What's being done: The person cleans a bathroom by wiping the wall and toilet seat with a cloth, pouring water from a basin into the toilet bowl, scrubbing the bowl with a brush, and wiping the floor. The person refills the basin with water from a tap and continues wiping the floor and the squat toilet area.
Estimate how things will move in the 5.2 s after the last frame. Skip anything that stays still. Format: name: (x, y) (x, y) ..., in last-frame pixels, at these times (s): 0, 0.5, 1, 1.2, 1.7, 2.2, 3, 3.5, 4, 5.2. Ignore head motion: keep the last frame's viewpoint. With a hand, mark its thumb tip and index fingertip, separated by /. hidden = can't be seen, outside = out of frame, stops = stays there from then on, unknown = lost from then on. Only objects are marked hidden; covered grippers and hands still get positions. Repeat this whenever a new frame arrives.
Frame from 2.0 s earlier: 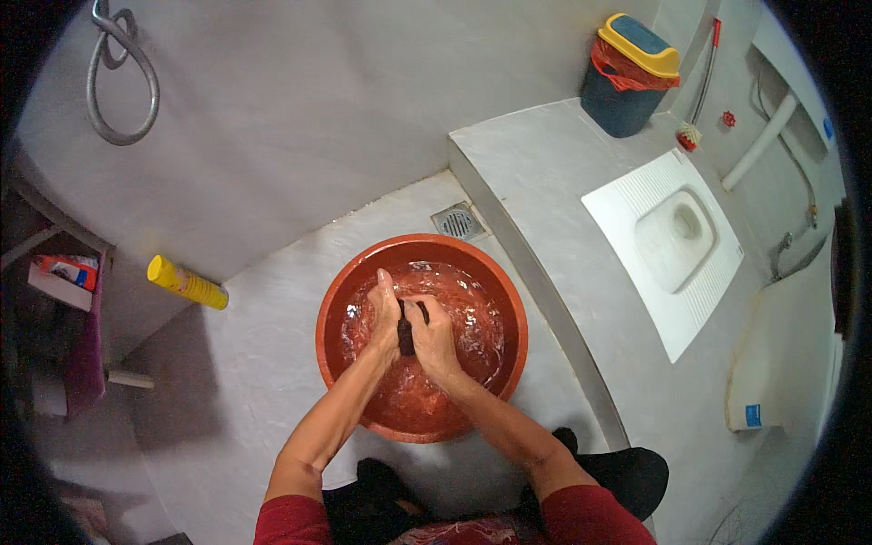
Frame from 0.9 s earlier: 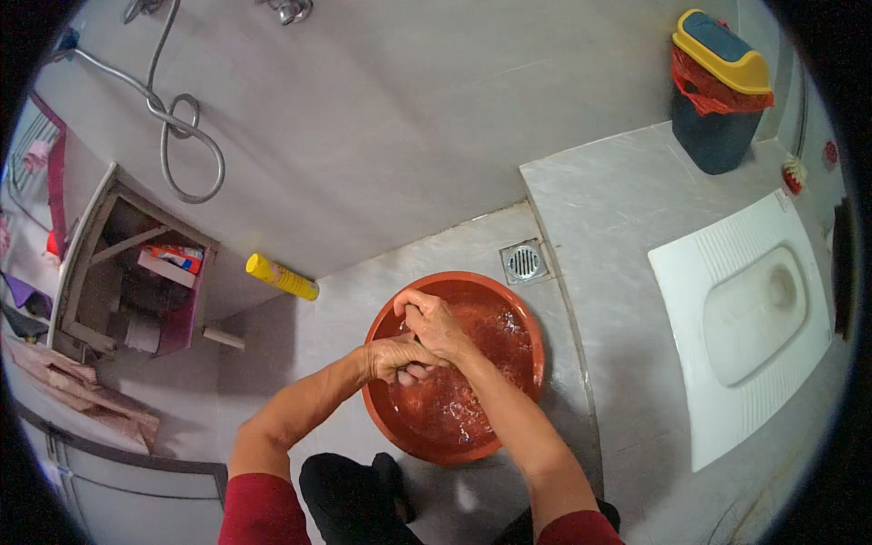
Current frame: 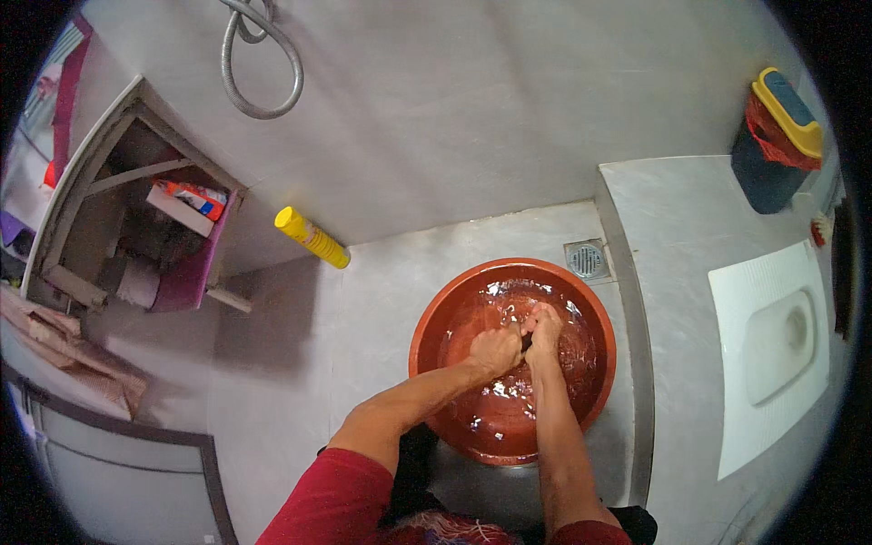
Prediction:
dark brown cloth: (526, 342) (450, 229) (510, 106) (465, 160) (419, 159) (404, 184) (515, 193) (433, 201) (480, 194) (537, 216)
left hand: (516, 345)/(509, 339) (452, 224)/(450, 225) (479, 133)/(495, 118) (440, 181)/(452, 165) (401, 169)/(406, 160) (388, 195)/(392, 188) (499, 200)/(523, 192) (410, 203)/(429, 197) (463, 212)/(475, 199) (528, 237)/(550, 225)
right hand: (536, 307)/(534, 308) (571, 283)/(564, 277) (562, 336)/(561, 332) (563, 338)/(561, 334) (570, 352)/(568, 348) (570, 354)/(571, 349) (563, 350)/(567, 344) (549, 357)/(552, 350) (552, 360)/(557, 353) (557, 382)/(562, 375)

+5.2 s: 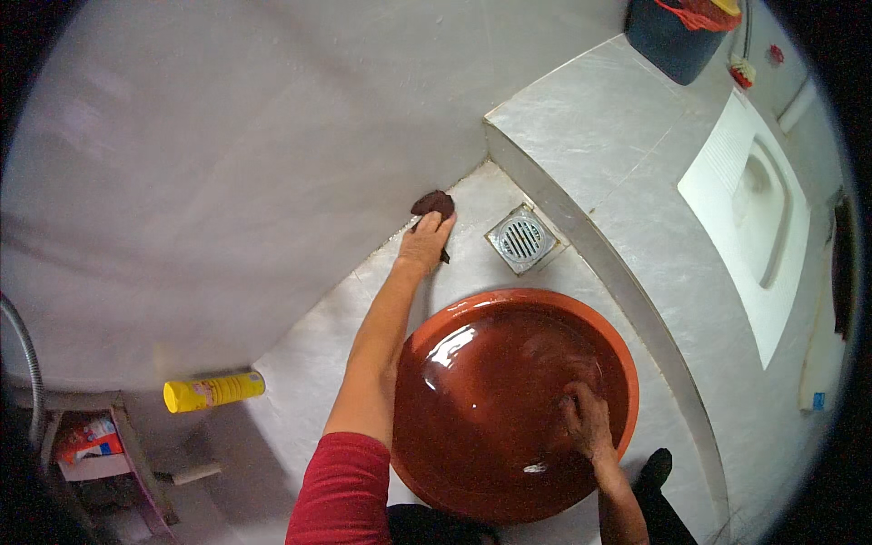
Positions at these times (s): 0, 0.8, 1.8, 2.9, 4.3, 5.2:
dark brown cloth: (433, 211) (298, 417) (460, 267) (319, 387) (761, 380) (684, 168)
round orange-red plastic basin: (514, 405) (514, 405) (514, 405) (514, 405) (471, 388) (448, 409)
left hand: (435, 242)/(454, 214) (318, 436)/(297, 420) (446, 294)/(466, 272) (301, 402)/(299, 394) (366, 358)/(338, 336) (372, 427)/(354, 409)
right hand: (570, 399)/(571, 388) (538, 398)/(537, 384) (555, 416)/(556, 406) (466, 458)/(477, 400) (753, 370)/(769, 378) (669, 175)/(683, 158)

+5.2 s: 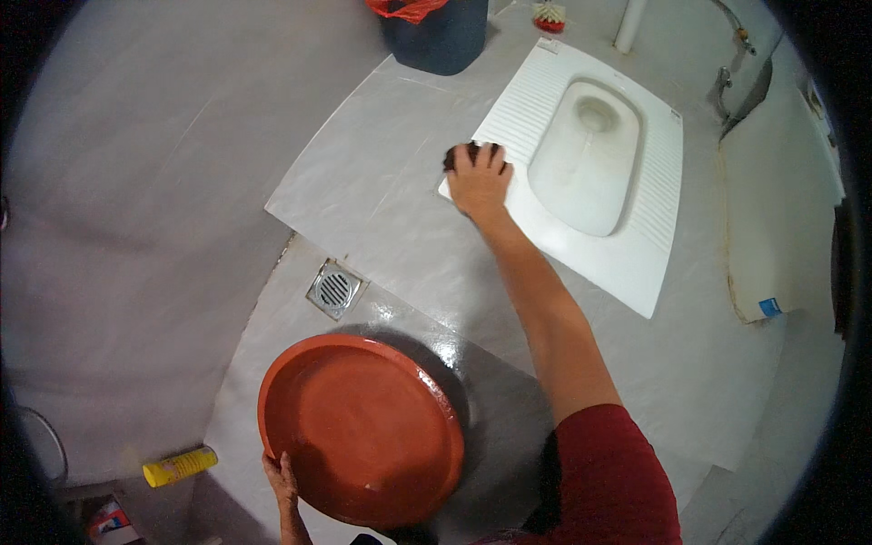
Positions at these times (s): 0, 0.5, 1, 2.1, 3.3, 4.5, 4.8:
dark brown cloth: (467, 157) (382, 289) (629, 409) (728, 410) hidden (358, 406) (330, 433)
round orange-red plastic basin: (361, 431) (360, 417) (342, 408) (321, 417) (373, 417) (360, 420) (360, 420)
left hand: (283, 455)/(271, 444) (280, 451)/(265, 441) (273, 428)/(254, 415) (285, 449)/(260, 431) (291, 451)/(294, 459) (333, 396)/(367, 397) (347, 400)/(371, 400)
right hand: (453, 171)/(463, 148) (401, 324)/(390, 321) (614, 434)/(622, 407) (725, 409)/(735, 410) (451, 394)/(461, 370) (321, 437)/(331, 434) (304, 413)/(314, 414)

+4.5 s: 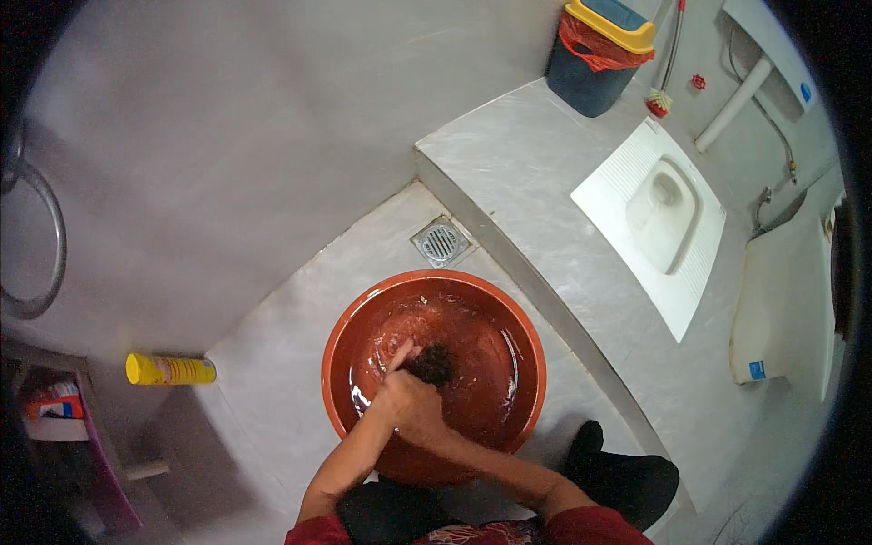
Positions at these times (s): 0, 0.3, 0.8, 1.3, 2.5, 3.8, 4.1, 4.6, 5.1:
dark brown cloth: (428, 365) (389, 387) (416, 359) (428, 347) (435, 375) (428, 350) (423, 376) (430, 393) (441, 370)
left hand: (402, 349)/(427, 362) (412, 358)/(429, 366) (405, 364)/(410, 363) (421, 343)/(447, 344) (418, 342)/(436, 345) (394, 324)/(404, 321) (391, 344)/(422, 336) (456, 395)/(466, 389) (478, 396)/(471, 394)
right hand: (384, 388)/(394, 386) (385, 355)/(395, 358) (442, 359)/(446, 346) (400, 360)/(409, 358) (403, 333)/(403, 326) (409, 326)/(400, 329) (418, 357)/(421, 354) (404, 362)/(393, 343) (411, 355)/(408, 360)

